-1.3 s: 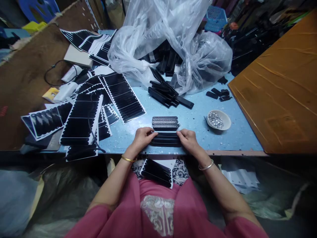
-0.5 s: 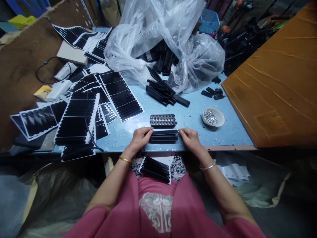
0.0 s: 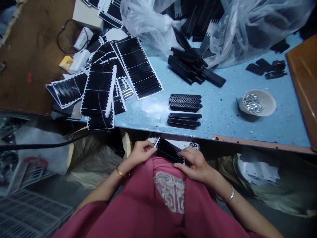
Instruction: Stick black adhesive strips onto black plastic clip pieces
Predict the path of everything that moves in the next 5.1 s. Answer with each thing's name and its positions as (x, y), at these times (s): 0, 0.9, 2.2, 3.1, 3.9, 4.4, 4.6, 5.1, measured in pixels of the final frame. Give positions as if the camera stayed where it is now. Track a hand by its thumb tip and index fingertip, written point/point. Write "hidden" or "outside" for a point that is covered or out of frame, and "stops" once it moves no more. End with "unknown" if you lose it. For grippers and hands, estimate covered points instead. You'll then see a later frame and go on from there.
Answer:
black adhesive strip: hidden (166, 151) (186, 131) (184, 109) (187, 103) (183, 103) stops
left hand: (156, 148)/(153, 150) (165, 146)/(162, 149) (171, 121)/(172, 129) (178, 104)/(174, 109) (172, 106)/(171, 105) (171, 106)/(173, 101) stops
right hand: (175, 165)/(177, 157) (166, 155)/(164, 157) (208, 140)/(204, 137) (193, 112)/(190, 110) (200, 106)/(198, 106) (196, 105)/(193, 103) (194, 104)/(191, 103) (192, 104)/(189, 104)

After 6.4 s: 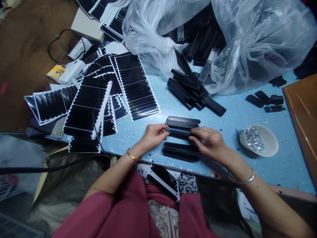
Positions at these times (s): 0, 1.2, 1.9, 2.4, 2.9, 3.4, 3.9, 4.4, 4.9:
thin black pin tool: (237, 134) (237, 134) (237, 134) (237, 134) (237, 134) (237, 134) (237, 134) (244, 138) (236, 133)
left hand: (168, 134)/(171, 129) (169, 131)/(170, 130) (171, 129)/(170, 131) (172, 128)/(170, 130) (172, 128)/(171, 131) (172, 128)/(171, 130) (174, 134)/(171, 130) (164, 135)/(161, 126) (177, 137)/(174, 134)
right hand: (191, 137)/(189, 134) (191, 136)/(189, 135) (192, 136)/(188, 135) (192, 137)/(189, 133) (192, 136)/(189, 133) (211, 138)/(208, 135) (222, 137)/(218, 135) (251, 149)/(243, 143) (235, 139)/(233, 139)

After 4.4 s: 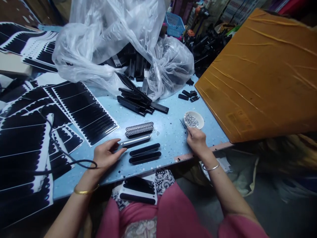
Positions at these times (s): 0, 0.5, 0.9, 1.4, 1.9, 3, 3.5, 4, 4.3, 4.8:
black plastic clip piece: (135, 141) (135, 142) (141, 139) (143, 139) (144, 140) stops
black adhesive strip: (135, 140) (136, 141) (142, 138) (143, 138) (144, 139) stops
thin black pin tool: (184, 126) (181, 123) (184, 124) (175, 129) (163, 135) (152, 136) (152, 136) (152, 137) (152, 138) hidden
left hand: (125, 148)/(121, 141) (137, 145)/(134, 143) (142, 142)/(140, 142) (142, 142)/(141, 143) (145, 142)/(144, 142) (146, 140)/(147, 140) stops
right hand: (189, 131)/(185, 129) (180, 128)/(181, 128) (184, 129)/(184, 127) (176, 134)/(177, 133) (167, 137)/(165, 137) (159, 134)/(152, 137) (158, 134)/(152, 137) (152, 136)/(152, 139) (153, 135)/(155, 139) (159, 133)/(158, 134)

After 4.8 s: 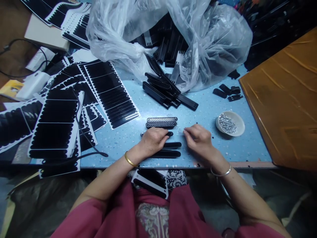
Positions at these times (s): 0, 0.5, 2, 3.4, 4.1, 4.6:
small white backing sheet with black strips: (151, 182) (151, 182) (151, 182) (148, 189) (143, 197) (145, 194)
black plastic clip piece: (167, 135) (163, 135) (159, 136) (164, 140) stops
black adhesive strip: (167, 134) (163, 133) (159, 134) (164, 139) stops
left hand: (168, 136)/(168, 136) (158, 138)/(160, 137) (144, 139)/(148, 137) (136, 185)/(135, 182) (141, 197)/(140, 194) (146, 195)/(146, 192)
right hand: (184, 131)/(182, 131) (171, 133)/(173, 136) (171, 131)/(176, 135) (159, 195)/(159, 192) (140, 200)/(145, 193) (143, 194)/(145, 189)

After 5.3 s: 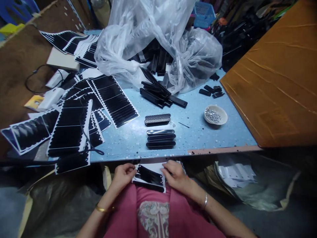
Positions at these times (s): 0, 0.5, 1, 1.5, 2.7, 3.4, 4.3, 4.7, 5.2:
black adhesive strip: hidden hidden hidden (147, 178) (176, 144) (187, 136) (158, 120) (154, 125) (156, 120)
left hand: (138, 171)/(136, 169) (139, 166)/(137, 170) (140, 169)/(136, 170) (142, 182)/(142, 179) (136, 154)/(139, 152) (147, 138)/(149, 141) (148, 120)/(146, 123) (145, 122)/(144, 126) (145, 126)/(147, 124)
right hand: (163, 168)/(161, 170) (183, 151)/(181, 153) (177, 158)/(174, 160) (143, 186)/(146, 183) (187, 145)/(186, 143) (197, 137)/(196, 133) (171, 120)/(169, 114) (163, 123)/(162, 123) (165, 121)/(165, 121)

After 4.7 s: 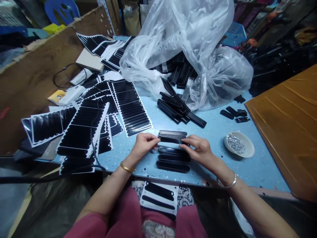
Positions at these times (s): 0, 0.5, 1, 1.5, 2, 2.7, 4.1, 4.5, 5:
black adhesive strip: (171, 143) (172, 136) (171, 139) (172, 140) (172, 139) (171, 139) (172, 140) (173, 140) (175, 141)
right hand: (182, 144)/(180, 143) (183, 141)/(182, 140) (181, 143)/(180, 142) (181, 142)/(179, 143) (180, 142)/(180, 143) (180, 142)/(180, 144) (183, 143)/(180, 140) (184, 144)/(180, 140) (197, 141)/(194, 141)

